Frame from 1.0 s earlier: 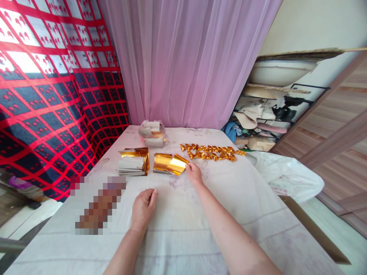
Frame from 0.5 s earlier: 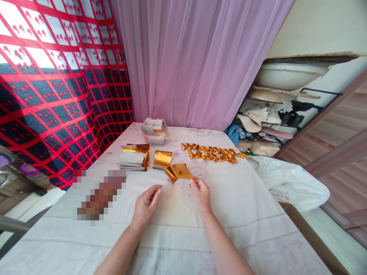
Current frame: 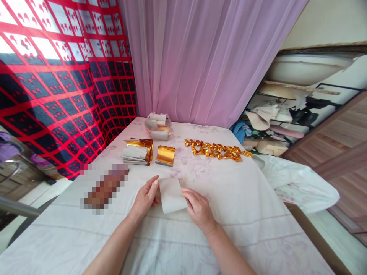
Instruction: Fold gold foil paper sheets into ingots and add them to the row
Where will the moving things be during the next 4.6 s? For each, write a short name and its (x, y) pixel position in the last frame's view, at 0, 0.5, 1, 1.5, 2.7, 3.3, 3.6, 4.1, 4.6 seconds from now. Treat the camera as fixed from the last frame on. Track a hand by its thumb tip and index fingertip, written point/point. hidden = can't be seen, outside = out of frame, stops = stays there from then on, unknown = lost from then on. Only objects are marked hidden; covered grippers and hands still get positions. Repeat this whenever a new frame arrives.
gold foil paper sheet: (173, 195) (176, 205) (176, 196) (176, 194) (176, 200) stops
left hand: (158, 180)/(159, 178) (172, 200)/(174, 199) (163, 193)/(169, 183) (180, 209)/(181, 201) (169, 192)/(168, 196) stops
right hand: (190, 198)/(180, 195) (193, 218)/(184, 216) (186, 196)/(185, 199) (187, 189)/(184, 186) (183, 195)/(182, 192) (185, 195)/(184, 198) stops

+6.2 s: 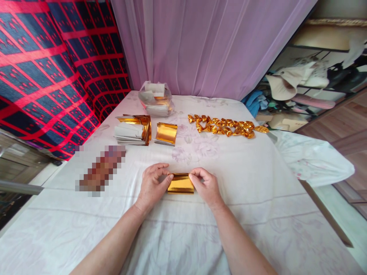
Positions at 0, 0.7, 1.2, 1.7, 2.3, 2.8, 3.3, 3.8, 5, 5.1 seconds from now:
left hand: (170, 174)/(170, 176) (171, 176)/(170, 177) (171, 175)/(170, 178) (171, 175)/(173, 174) (176, 182)/(177, 177) (176, 181)/(177, 176) (177, 182)/(177, 176) (177, 183)/(178, 177) (179, 187)/(176, 175) (180, 187)/(176, 175)
right hand: (192, 174)/(191, 178) (192, 175)/(190, 177) (193, 174)/(191, 177) (194, 174)/(192, 177) (194, 174)/(192, 177) (193, 174)/(192, 177) (194, 172)/(191, 170) (185, 183)/(182, 187) (197, 187)/(192, 185) (200, 187)/(193, 185)

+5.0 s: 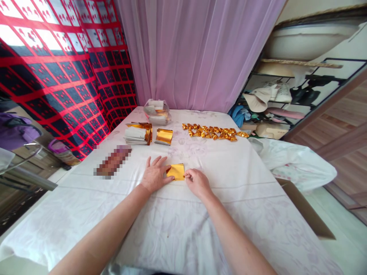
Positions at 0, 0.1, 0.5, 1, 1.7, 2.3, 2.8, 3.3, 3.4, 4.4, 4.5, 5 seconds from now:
left hand: (173, 177)/(171, 169) (173, 177)/(171, 169) (173, 177)/(171, 169) (175, 178)/(174, 168) (178, 181)/(175, 168) (173, 180)/(175, 168) (168, 180)/(175, 168) (168, 180)/(175, 170) (168, 180)/(173, 175) (170, 181)/(172, 178) stops
right hand: (188, 178)/(184, 177) (190, 178)/(184, 176) (187, 173)/(183, 172) (184, 178)/(182, 180) (185, 180)/(184, 182) (185, 179)/(184, 182) (185, 179)/(184, 182) (178, 180)/(184, 182) (178, 180)/(184, 182) (187, 182)/(190, 182) (188, 182)/(190, 182) (191, 183)/(188, 180)

